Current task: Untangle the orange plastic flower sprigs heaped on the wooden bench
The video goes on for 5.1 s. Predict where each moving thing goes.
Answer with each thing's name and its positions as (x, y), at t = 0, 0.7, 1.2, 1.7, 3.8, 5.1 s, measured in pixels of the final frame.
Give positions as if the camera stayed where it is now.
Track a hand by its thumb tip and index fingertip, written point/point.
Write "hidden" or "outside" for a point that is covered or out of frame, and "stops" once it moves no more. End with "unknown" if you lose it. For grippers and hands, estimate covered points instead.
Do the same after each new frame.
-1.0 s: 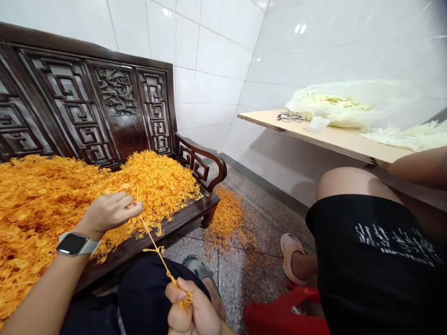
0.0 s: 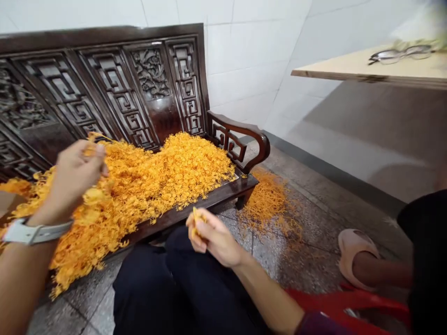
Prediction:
branched orange plastic flower sprig: (96, 191) (186, 234) (193, 241) (169, 229) (171, 237) (163, 231)
left hand: (104, 150)/(100, 161) (204, 199)/(199, 206) (203, 207)/(197, 211) (168, 189)/(163, 201) (165, 209)/(161, 209) (152, 192)/(158, 194)
right hand: (196, 227)/(190, 231) (202, 216)/(202, 205) (206, 214)/(203, 215) (207, 218)/(203, 217) (168, 219)/(173, 213) (191, 137)/(177, 146)

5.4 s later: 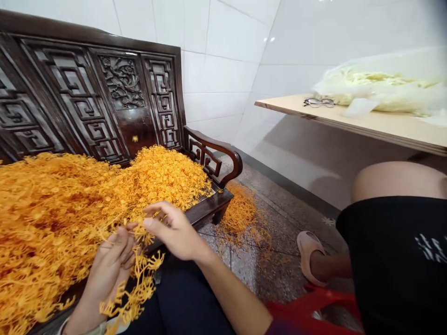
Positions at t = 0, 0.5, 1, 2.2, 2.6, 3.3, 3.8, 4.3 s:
branched orange plastic flower sprig: (140, 270) (138, 263) (132, 263) (142, 256) (147, 267) (158, 273) (162, 257) (165, 242)
right hand: (145, 223)/(143, 211) (135, 262)/(128, 265) (177, 174)/(161, 188) (169, 236)/(153, 235) (149, 221)/(150, 226) (227, 231)/(224, 234) (246, 206)/(246, 193) (219, 224)/(203, 215)

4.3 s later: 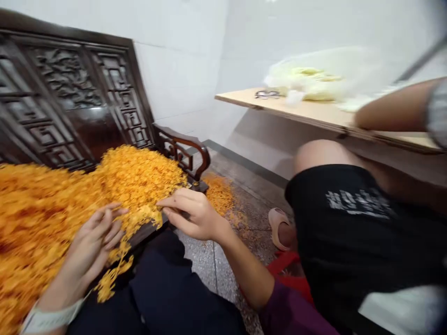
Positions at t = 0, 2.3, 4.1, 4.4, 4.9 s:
branched orange plastic flower sprig: (128, 240) (106, 199) (107, 204) (121, 198) (129, 218)
left hand: (119, 209)/(119, 206) (98, 186)/(103, 191) (98, 188)/(96, 193) (128, 192)/(119, 183) (127, 204)/(130, 193)
right hand: (169, 212)/(155, 207) (99, 188)/(106, 183) (115, 194)/(111, 195) (130, 195)/(134, 192) (176, 166)/(184, 170)

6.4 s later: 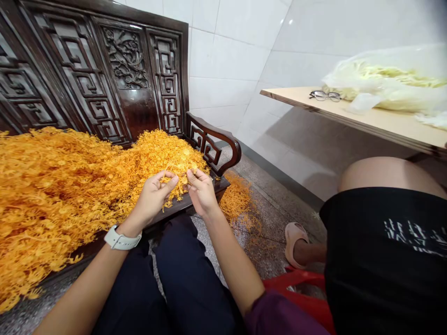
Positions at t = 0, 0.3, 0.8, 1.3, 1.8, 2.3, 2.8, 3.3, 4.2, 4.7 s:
branched orange plastic flower sprig: (179, 183) (182, 187) (191, 190) (211, 197) (197, 214) (166, 185) (170, 185) (186, 194) (167, 201) (178, 196)
left hand: (182, 181)/(176, 183) (185, 189)/(179, 192) (186, 194)/(173, 208) (202, 210)/(192, 224) (183, 203)/(172, 222) (161, 183)/(158, 199) (163, 184)/(159, 201) (179, 199)/(169, 218) (162, 191)/(157, 207) (167, 196)/(161, 214)
right hand: (186, 174)/(188, 177) (198, 174)/(189, 175) (203, 173)/(199, 175) (217, 184)/(225, 180) (221, 166)/(228, 170) (249, 222)/(240, 218) (179, 166)/(181, 157) (192, 177)/(193, 182) unknown

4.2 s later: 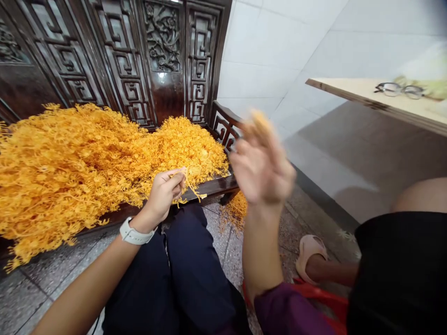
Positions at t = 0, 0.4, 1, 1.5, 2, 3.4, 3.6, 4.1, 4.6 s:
branched orange plastic flower sprig: (190, 183) (202, 180) (213, 202) (201, 194) (190, 184) (198, 193) (196, 197) (193, 191) (202, 196)
left hand: (187, 173)/(180, 188) (191, 178)/(182, 194) (202, 202)/(185, 218) (196, 187)/(189, 206) (182, 177)/(179, 192) (191, 196)/(193, 203) (190, 195)/(193, 201) (187, 193)/(189, 201) (197, 198)/(195, 209)

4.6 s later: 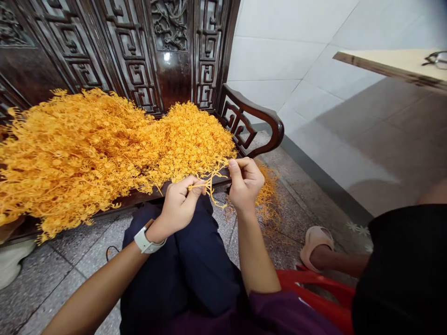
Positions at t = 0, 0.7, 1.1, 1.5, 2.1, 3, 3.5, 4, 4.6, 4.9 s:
branched orange plastic flower sprig: (211, 181) (186, 181) (190, 180) (203, 155) (198, 158) (182, 137) (189, 196) (176, 151) (184, 171) (182, 179)
left hand: (206, 182)/(204, 194) (182, 175)/(181, 181) (186, 170)/(184, 180) (195, 138)/(206, 133) (182, 127)/(185, 126) (174, 130)/(179, 128) (191, 145)/(184, 142) (177, 142)/(174, 142) (172, 144)/(168, 145) (163, 144)/(156, 146)
right hand: (232, 160)/(229, 169) (212, 135)/(205, 146) (236, 147)/(228, 149) (207, 173)/(207, 164) (218, 175)/(215, 189) (208, 144)/(206, 141) (207, 198)/(203, 211) (231, 122)/(212, 135) (191, 183)/(190, 179) (195, 185)/(192, 197)

